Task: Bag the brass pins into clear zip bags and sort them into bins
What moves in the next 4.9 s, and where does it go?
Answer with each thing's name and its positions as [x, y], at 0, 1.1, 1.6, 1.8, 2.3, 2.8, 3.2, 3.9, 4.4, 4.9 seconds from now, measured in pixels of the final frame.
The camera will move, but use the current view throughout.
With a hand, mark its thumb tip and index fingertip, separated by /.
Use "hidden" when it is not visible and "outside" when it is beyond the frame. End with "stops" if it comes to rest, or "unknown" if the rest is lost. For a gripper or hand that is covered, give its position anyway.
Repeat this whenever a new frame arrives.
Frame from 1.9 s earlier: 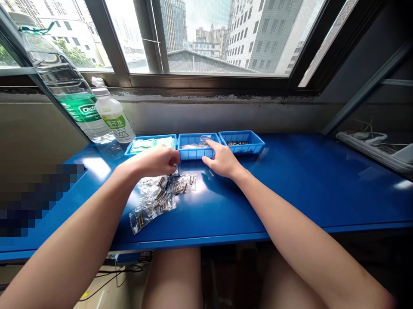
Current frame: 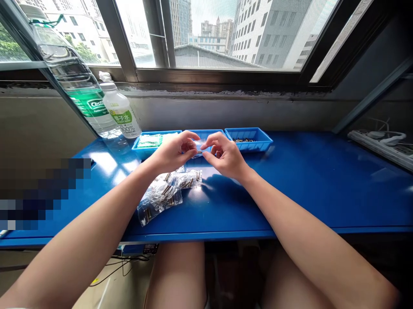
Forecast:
small clear zip bag of brass pins: [199, 148] [199, 147] [209, 129] [216, 128] [217, 137] [216, 140] [213, 141] hidden hidden hidden
small clear zip bag of brass pins: hidden hidden hidden hidden hidden hidden [179, 166] [180, 166] [197, 157] [200, 157]
left hand: [199, 153]/[199, 143] [197, 154]/[197, 145] [191, 147]/[190, 138] [185, 144]/[186, 139] [183, 160]/[181, 161] [176, 168]/[172, 164] [178, 162]/[173, 168] [181, 170]/[182, 164] [198, 160]/[195, 159] [200, 159]/[196, 157]
right hand: [204, 155]/[204, 147] [204, 157]/[199, 153] [211, 149]/[207, 134] [212, 150]/[212, 128] [216, 148]/[216, 133] [216, 148]/[215, 139] [213, 152]/[212, 141] [207, 156]/[204, 144] [201, 154]/[198, 152] [201, 156]/[198, 159]

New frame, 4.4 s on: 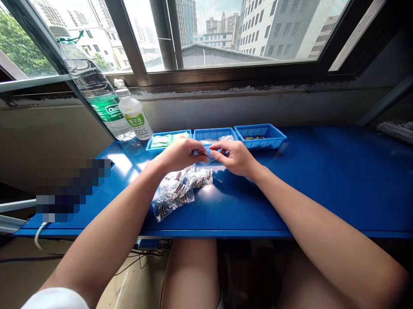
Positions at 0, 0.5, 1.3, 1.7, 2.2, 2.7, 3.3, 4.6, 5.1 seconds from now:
small clear zip bag of brass pins: [208, 155] [210, 156] [207, 148] [214, 132] [218, 136] [222, 138] hidden hidden hidden
small clear zip bag of brass pins: hidden hidden hidden hidden hidden [192, 173] [197, 168] [209, 157] [207, 151]
left hand: [208, 158]/[206, 158] [210, 158]/[206, 156] [202, 146]/[204, 136] [202, 146]/[201, 142] [195, 163]/[193, 165] [195, 173]/[192, 170] [203, 170]/[201, 169] [208, 160]/[201, 165] [205, 149]/[199, 156]
right hand: [212, 153]/[209, 151] [212, 154]/[209, 157] [214, 156]/[210, 152] [220, 148]/[214, 136] [219, 154]/[218, 136] [220, 152]/[222, 133] [221, 148]/[218, 143] [213, 157]/[210, 153] [214, 158]/[210, 154]

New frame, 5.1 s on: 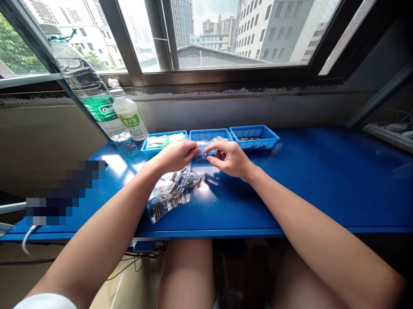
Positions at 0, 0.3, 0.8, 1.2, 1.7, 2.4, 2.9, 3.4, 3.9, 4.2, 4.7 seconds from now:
small clear zip bag of brass pins: [202, 152] [202, 149] [211, 130] [213, 133] [214, 137] [214, 140] hidden hidden hidden hidden hidden
small clear zip bag of brass pins: hidden hidden hidden hidden hidden [188, 169] [196, 159] [203, 152] [205, 150] [203, 147] [216, 133]
left hand: [200, 150]/[194, 157] [201, 149]/[198, 151] [196, 159]/[192, 162] [193, 160]/[189, 164] [182, 160]/[181, 165] [190, 166]/[182, 169] [200, 160]/[197, 160] [203, 150]/[198, 150] [203, 149]/[203, 141] [203, 148]/[197, 139] [196, 147]/[194, 149]
right hand: [209, 158]/[205, 155] [211, 155]/[205, 152] [215, 151]/[212, 132] [215, 153]/[214, 133] [215, 154]/[214, 136] [216, 153]/[216, 134] [216, 152]/[217, 132] [206, 155]/[205, 154] [210, 154]/[208, 149] [210, 159]/[206, 154] [211, 156]/[211, 135]

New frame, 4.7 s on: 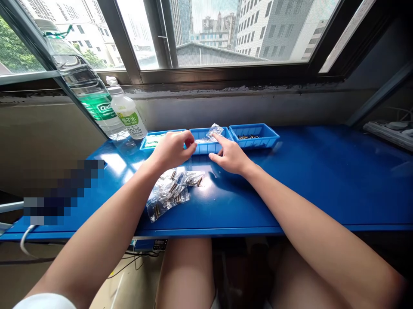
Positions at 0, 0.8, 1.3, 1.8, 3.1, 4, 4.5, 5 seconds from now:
small clear zip bag of brass pins: hidden [193, 176] [192, 176] [194, 167] [201, 150] [215, 134] [215, 138] hidden
left hand: [195, 145]/[193, 147] [193, 183]/[196, 169] [185, 184]/[192, 171] [195, 168]/[191, 165] [202, 147]/[200, 137] [193, 156]/[183, 164] [188, 167]/[173, 169] unknown
right hand: [211, 154]/[210, 134] [215, 152]/[215, 134] [215, 153]/[215, 133] [220, 144]/[219, 131] [209, 159]/[202, 146] [212, 153]/[214, 132] [215, 150]/[219, 130] [215, 151]/[216, 132]

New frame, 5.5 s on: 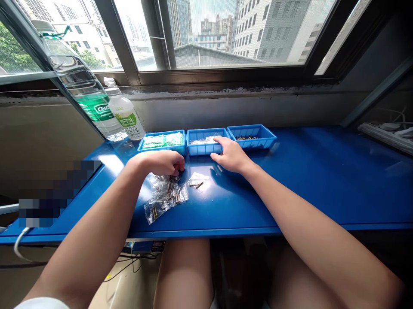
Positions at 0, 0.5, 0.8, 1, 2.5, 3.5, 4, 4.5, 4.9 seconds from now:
small clear zip bag of brass pins: [177, 176] [184, 171] [194, 155] [194, 156] [199, 151] [216, 138] [215, 139] hidden hidden
pile of clear zip bags of brass pins: [168, 190] [168, 190] [168, 190] [168, 190] [168, 190] [168, 190] [170, 189] [180, 183] [183, 183]
left hand: [175, 174]/[181, 173] [191, 161]/[194, 163] [196, 150]/[197, 151] [196, 147]/[197, 145] [200, 146]/[197, 149] [170, 169]/[163, 166] [170, 180]/[167, 171] [171, 187]/[165, 172] [169, 199]/[168, 181]
right hand: [213, 154]/[212, 138] [216, 146]/[213, 132] [207, 157]/[201, 147] [207, 161]/[196, 148] [208, 160]/[197, 150] [214, 151]/[215, 133] [216, 150]/[218, 131] [203, 164]/[208, 162] [198, 190]/[208, 178]

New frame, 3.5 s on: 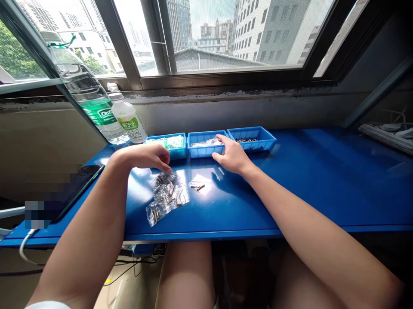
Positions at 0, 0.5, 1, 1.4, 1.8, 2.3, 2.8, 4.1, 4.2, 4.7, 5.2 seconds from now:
small clear zip bag of brass pins: [199, 184] [199, 184] [199, 184] [198, 184] [198, 173] hidden hidden hidden hidden hidden hidden
small clear zip bag of brass pins: [156, 213] [156, 213] [156, 213] [156, 213] [156, 213] [167, 201] hidden hidden hidden hidden hidden
pile of clear zip bags of brass pins: [170, 190] [171, 191] [181, 185] [184, 186] [189, 183] [191, 183] [196, 177] [200, 183] stops
left hand: [171, 171]/[164, 169] [171, 182]/[168, 174] [172, 189]/[167, 175] [170, 202]/[169, 183] [179, 193]/[174, 177] [174, 195]/[173, 182] [194, 176]/[180, 177] [207, 162]/[207, 152] [207, 160]/[205, 158] [202, 153]/[204, 155] [201, 152]/[202, 154]
right hand: [214, 153]/[216, 135] [216, 152]/[218, 134] [204, 166]/[208, 164] [199, 192]/[208, 180] [203, 177]/[209, 173] [204, 173]/[206, 169] [207, 168]/[207, 161] [206, 161]/[208, 161] [205, 160]/[207, 160] [202, 164]/[205, 164] [203, 156]/[204, 163]

